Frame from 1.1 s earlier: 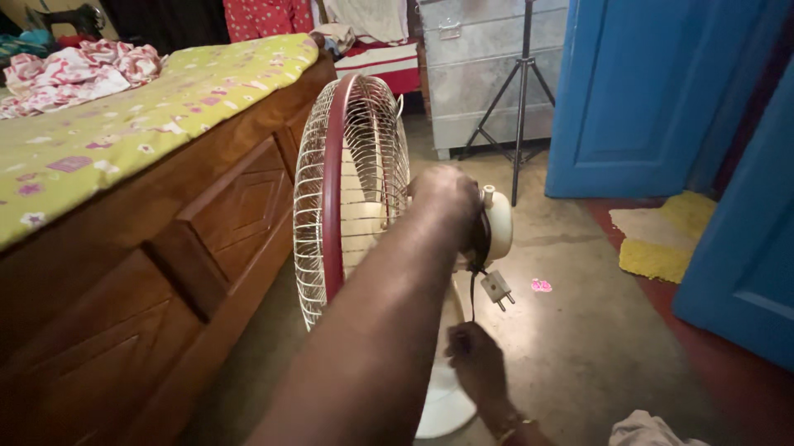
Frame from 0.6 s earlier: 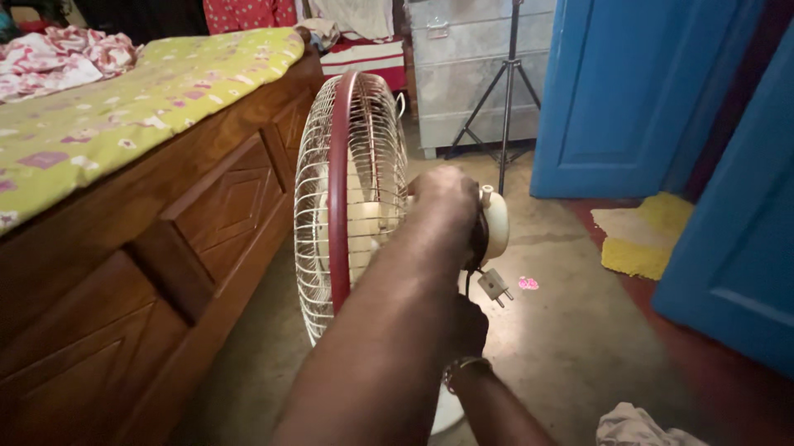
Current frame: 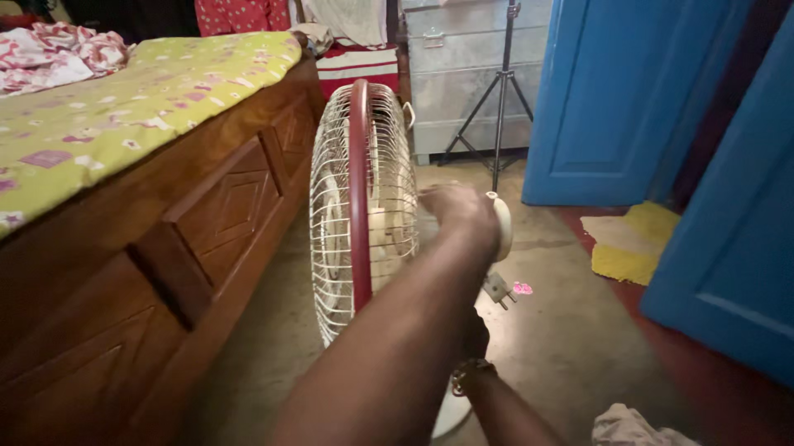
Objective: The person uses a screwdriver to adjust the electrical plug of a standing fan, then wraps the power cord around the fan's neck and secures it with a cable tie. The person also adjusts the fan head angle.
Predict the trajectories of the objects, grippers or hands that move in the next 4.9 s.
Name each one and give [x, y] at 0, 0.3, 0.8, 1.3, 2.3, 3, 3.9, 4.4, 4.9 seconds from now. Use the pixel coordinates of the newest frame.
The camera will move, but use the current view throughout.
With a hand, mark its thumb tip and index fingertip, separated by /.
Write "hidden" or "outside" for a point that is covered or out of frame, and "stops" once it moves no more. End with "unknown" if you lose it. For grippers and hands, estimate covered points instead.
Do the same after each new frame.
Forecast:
white fan with maroon rim and wrapped cord: [387, 235] [405, 230] [417, 236] [405, 230] [421, 250] [408, 258] stops
left hand: [480, 240]/[464, 199] [433, 244]/[408, 196] [329, 247]/[320, 222] [322, 255]/[317, 229] [450, 136]/[380, 62] [423, 129]/[370, 69] [430, 133]/[376, 68] [424, 132]/[375, 70] [423, 132]/[371, 72]
right hand: [438, 312]/[445, 305] [443, 310]/[449, 297] [422, 304]/[437, 285] [424, 301]/[446, 277] [479, 237]/[507, 179] [508, 190]/[510, 183] [508, 205]/[500, 194] [497, 194]/[503, 190] [496, 186]/[505, 186]

